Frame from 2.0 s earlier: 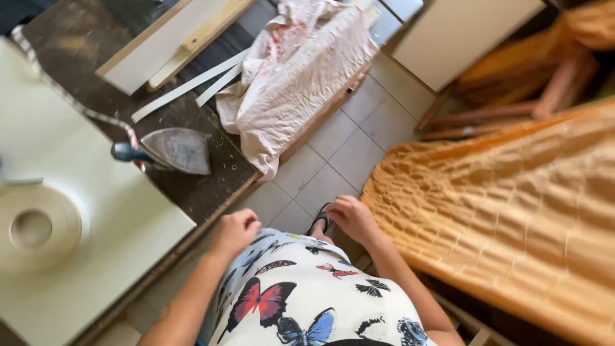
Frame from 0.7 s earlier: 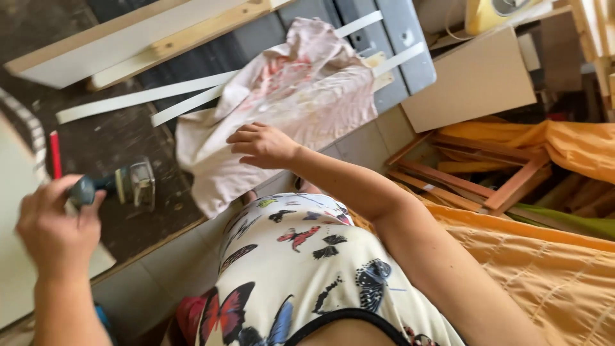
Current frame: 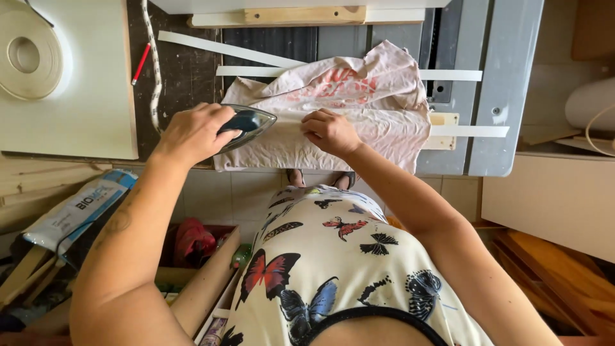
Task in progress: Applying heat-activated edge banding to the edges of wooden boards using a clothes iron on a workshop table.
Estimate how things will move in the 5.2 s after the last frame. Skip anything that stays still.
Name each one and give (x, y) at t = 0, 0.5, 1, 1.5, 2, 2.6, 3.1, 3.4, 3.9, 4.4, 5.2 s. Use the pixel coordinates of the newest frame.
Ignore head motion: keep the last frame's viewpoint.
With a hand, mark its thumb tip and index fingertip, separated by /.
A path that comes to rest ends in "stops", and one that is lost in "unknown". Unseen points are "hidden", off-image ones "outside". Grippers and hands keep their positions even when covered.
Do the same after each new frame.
teal clothes iron: (235, 127) (238, 127) (235, 125) (233, 126) (251, 124) (292, 125) (225, 128) (269, 122) (250, 122) (216, 126) (239, 130)
left hand: (233, 133)/(229, 120) (242, 130)/(234, 122) (237, 129)/(231, 120) (239, 127)/(244, 117) (252, 134)/(260, 125) (298, 134)/(303, 126) (217, 127)/(219, 122) (278, 130)/(288, 118) (258, 129)/(266, 117) (217, 126)/(211, 119) (249, 135)/(243, 129)
right hand: (304, 133)/(304, 131) (305, 134)/(304, 133) (304, 133)/(303, 132) (329, 131)/(328, 131) (341, 129)/(342, 129) (351, 131)/(353, 130) stops

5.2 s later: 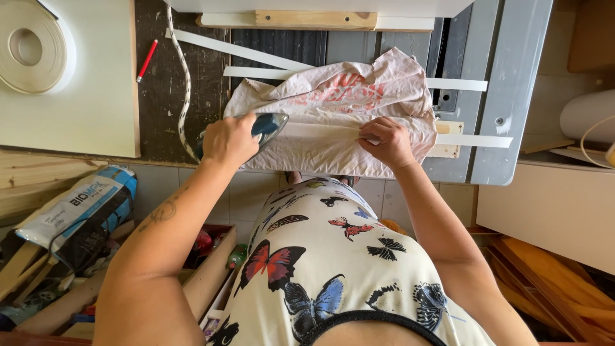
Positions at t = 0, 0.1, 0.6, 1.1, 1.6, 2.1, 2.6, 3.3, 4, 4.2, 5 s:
teal clothes iron: (247, 132) (239, 130) (244, 126) (283, 125) (309, 125) (283, 129) (243, 131) (267, 123) (249, 125) (240, 126) (342, 128)
left hand: (257, 136)/(251, 130) (246, 135)/(240, 128) (251, 135)/(250, 126) (288, 135)/(292, 127) (316, 133)/(318, 129) (291, 133)/(291, 129) (248, 133)/(244, 129) (273, 135)/(276, 131) (259, 135)/(262, 128) (242, 135)/(244, 126) (349, 135)/(350, 135)
right hand: (359, 139)/(361, 135) (358, 139)/(361, 134) (366, 137)/(365, 135) (387, 138)/(387, 137) (388, 139)/(390, 137) (388, 138)/(390, 136) (388, 139)/(388, 136) (387, 139)/(390, 136) (388, 140)/(391, 137) (389, 139)/(390, 137) (420, 139)/(422, 138)

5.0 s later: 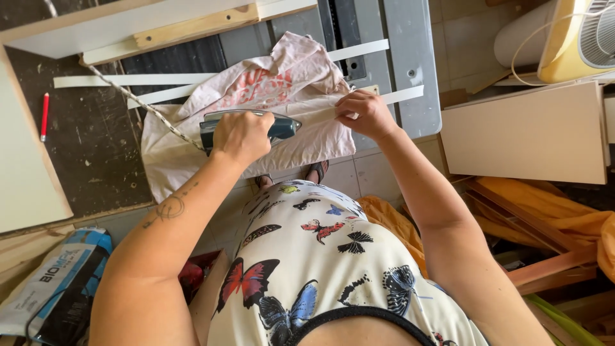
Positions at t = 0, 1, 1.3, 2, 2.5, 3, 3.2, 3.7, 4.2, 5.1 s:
teal clothes iron: (252, 128) (283, 114) (298, 113) (241, 133) (269, 127) (181, 153) (155, 162) (216, 140) (219, 139) (157, 152)
left hand: (260, 133)/(263, 132) (292, 118)/(295, 117) (309, 121)/(312, 118) (249, 140)/(246, 133) (282, 127)/(285, 123) (191, 150)/(184, 148) (157, 158)/(147, 158) (230, 141)/(234, 138) (233, 142)/(235, 134) (168, 157)/(166, 151)
right hand: (335, 115)/(336, 114) (351, 112)/(353, 108) (357, 112)/(359, 105) (338, 120)/(339, 108) (339, 119)/(339, 108) (335, 119)/(337, 108) stops

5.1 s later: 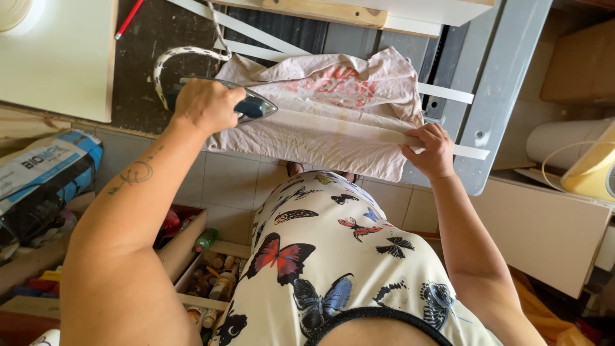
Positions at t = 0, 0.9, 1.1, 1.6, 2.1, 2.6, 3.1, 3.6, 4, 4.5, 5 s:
teal clothes iron: (226, 102) (371, 126) (361, 126) (331, 123) (260, 114) (203, 101) (254, 110) (347, 127) (365, 131) (265, 115) (208, 101)
left hand: (233, 111)/(234, 104) (382, 134)/(384, 133) (367, 134)/(369, 130) (337, 129)/(333, 122) (265, 113)/(258, 106) (205, 101)/(199, 93) (258, 124)/(261, 111) (353, 136)/(356, 135) (373, 140)/(377, 136) (273, 119)/(268, 111) (208, 102)/(202, 95)
right hand: (403, 144)/(406, 134) (422, 148)/(427, 138) (424, 148)/(430, 140) (400, 154)/(411, 141) (395, 146)/(396, 142) (394, 143)/(397, 138) (397, 145)/(405, 136) (414, 150)/(424, 138) (413, 153)/(425, 135) (412, 149)/(417, 139) (412, 147)/(416, 137)

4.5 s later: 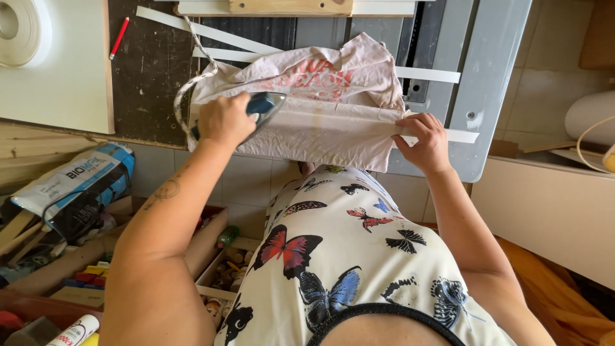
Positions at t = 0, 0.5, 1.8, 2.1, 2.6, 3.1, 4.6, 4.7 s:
teal clothes iron: (245, 112) (192, 105) (291, 111) (338, 117) (299, 112) (233, 105) (203, 106) (204, 107)
white board on wooden stand: (293, 4) (293, 4) (293, 4) (293, 4) (293, 4) (293, 4) outside outside
left hand: (253, 116)/(248, 108) (192, 106)/(186, 100) (296, 127)/(301, 116) (345, 129)/(349, 123) (307, 119)/(309, 112) (237, 107)/(230, 100) (199, 107)/(195, 101) (199, 107)/(196, 100)
right hand: (395, 134)/(398, 123) (395, 131)/(396, 121) (396, 133)/(400, 124) (397, 137)/(408, 121) (397, 136)/(405, 122) (393, 132)/(402, 119) (336, 1)/outside (343, 1)/outside

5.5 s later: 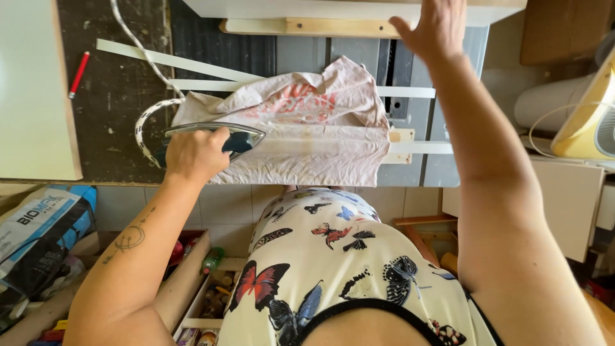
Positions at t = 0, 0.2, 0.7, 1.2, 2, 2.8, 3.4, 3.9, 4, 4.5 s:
teal clothes iron: (215, 142) (248, 144) (328, 145) (219, 139) (25, 120) (77, 146) (89, 152) (89, 152) (89, 152) hidden
pale pink cloth with red print: (290, 130) (290, 130) (290, 130) (290, 130) (280, 130) (191, 155) (179, 203) (196, 267) (219, 264) (360, 182)
white board on wooden stand: (322, 30) (343, 33) stops
left hand: (213, 147)/(220, 142) (247, 153)/(251, 151) (342, 152)/(344, 149) (227, 141)/(223, 133) (33, 131)/(23, 140) (86, 159)/(80, 163) (85, 196)/(61, 188) (154, 277)/(174, 252) (160, 250)/(176, 241) (231, 177)/(242, 172)

